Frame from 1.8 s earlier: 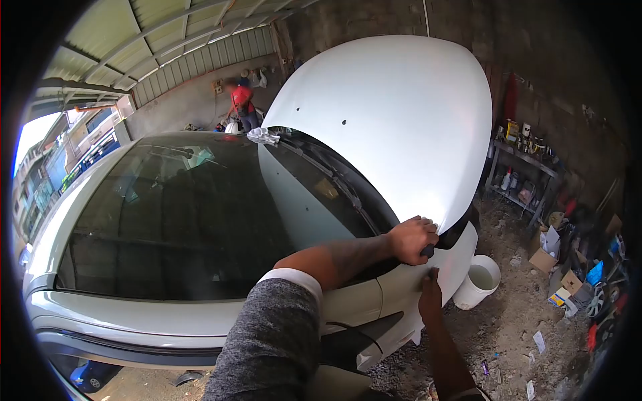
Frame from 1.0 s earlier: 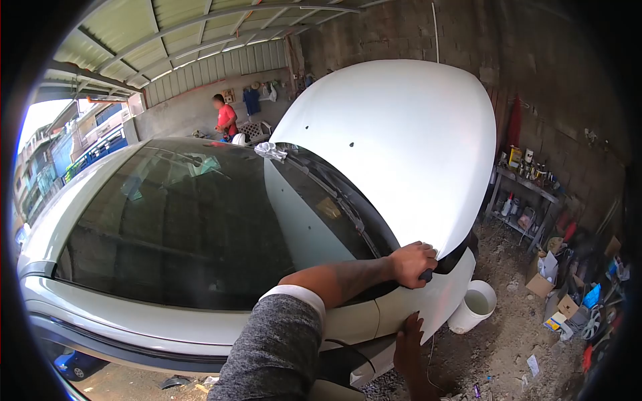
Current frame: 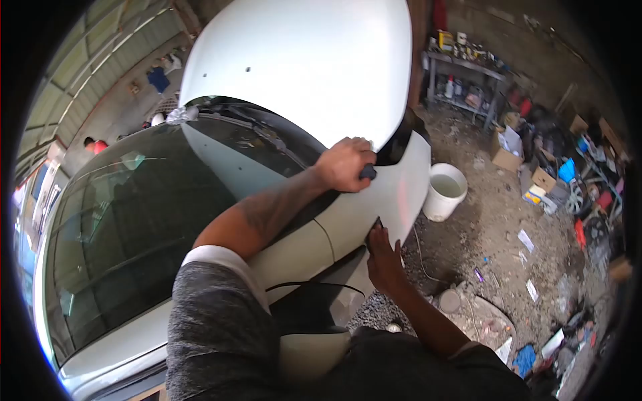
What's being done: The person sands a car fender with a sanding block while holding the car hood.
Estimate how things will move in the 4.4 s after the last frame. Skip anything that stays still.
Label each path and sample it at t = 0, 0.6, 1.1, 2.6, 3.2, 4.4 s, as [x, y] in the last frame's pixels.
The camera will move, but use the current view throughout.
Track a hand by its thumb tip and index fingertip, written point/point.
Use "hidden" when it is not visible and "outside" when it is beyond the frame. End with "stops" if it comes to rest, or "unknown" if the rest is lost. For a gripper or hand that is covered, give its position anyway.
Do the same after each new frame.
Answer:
dark sandpaper sheet: [375, 227] [375, 224] [369, 232] [380, 227] [390, 201] [375, 219]
right hand: [371, 259]/[375, 230] [362, 257]/[370, 232] [356, 252]/[366, 233] [372, 243]/[380, 225] [381, 215]/[390, 197] [365, 229]/[379, 211]

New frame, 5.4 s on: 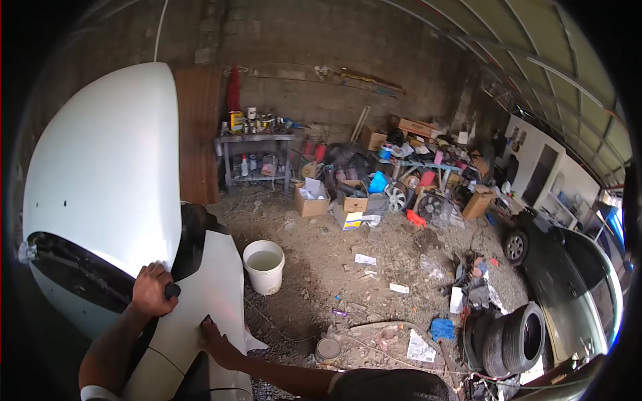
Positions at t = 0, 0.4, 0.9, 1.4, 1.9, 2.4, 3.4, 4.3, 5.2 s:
dark sandpaper sheet: [206, 322] [207, 325] [244, 307] hidden hidden hidden [201, 325] [224, 194] [210, 304]
right hand: [202, 336]/[204, 317] [208, 340]/[206, 320] [253, 304]/[244, 303] outside unknown

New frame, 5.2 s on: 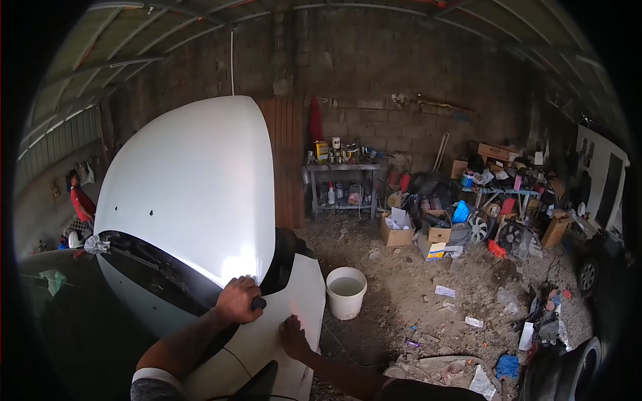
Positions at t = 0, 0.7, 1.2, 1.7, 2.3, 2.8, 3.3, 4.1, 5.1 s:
dark sandpaper sheet: [291, 320] [289, 331] [288, 343] [281, 353] [275, 349] [273, 357] [272, 360] [287, 338] [295, 325]
right hand: [280, 333]/[286, 323] [287, 345]/[287, 330] [286, 364]/[287, 341] [281, 372]/[278, 354] [274, 370]/[274, 349] [274, 376]/[271, 355] [272, 379]/[271, 359] [283, 336]/[277, 334] [289, 319]/[283, 317]

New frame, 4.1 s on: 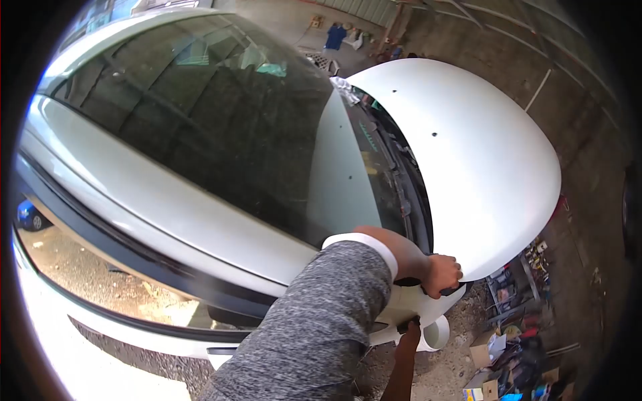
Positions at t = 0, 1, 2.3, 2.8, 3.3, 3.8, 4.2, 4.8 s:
right hand: [410, 322]/[405, 314] [418, 315]/[415, 307] [412, 316]/[407, 318] [411, 316]/[414, 310] [419, 313]/[413, 315] [425, 309]/[418, 310] [419, 310]/[411, 309] [417, 319]/[407, 316]

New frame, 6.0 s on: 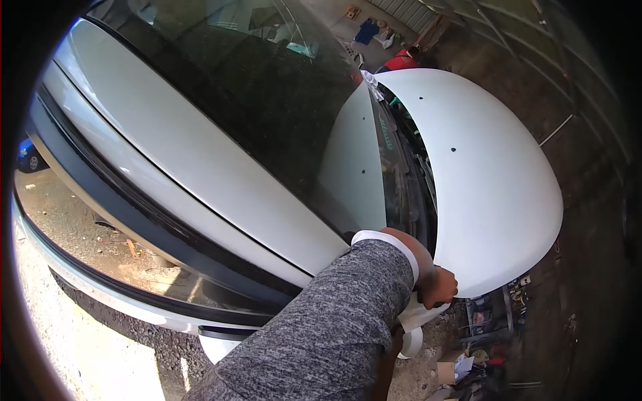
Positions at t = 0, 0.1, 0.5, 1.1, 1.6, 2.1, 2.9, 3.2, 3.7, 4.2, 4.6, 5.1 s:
right hand: [397, 328]/[388, 321] [389, 330]/[383, 324] [393, 330]/[386, 324] [389, 329]/[388, 325] [386, 317]/[383, 313] [403, 322]/[402, 315] [382, 334]/[388, 326] [368, 332]/[384, 327] [371, 333]/[384, 326] [377, 334]/[385, 327] [392, 328]/[394, 327] [384, 333]/[389, 326]

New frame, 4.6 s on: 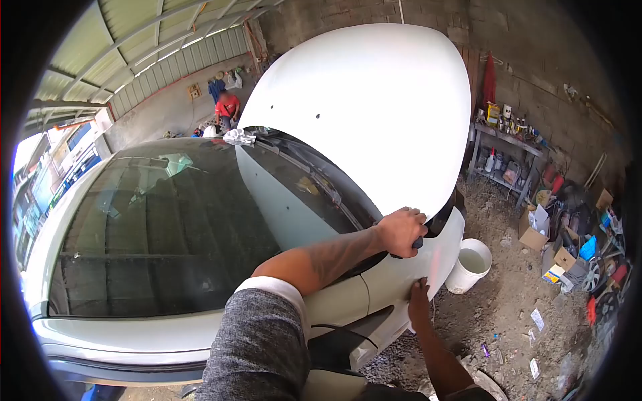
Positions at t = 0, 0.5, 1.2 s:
dark sandpaper sheet: [417, 285] [406, 297] [414, 289]
right hand: [413, 286]/[419, 281] [406, 299]/[410, 288] [413, 286]/[417, 277]

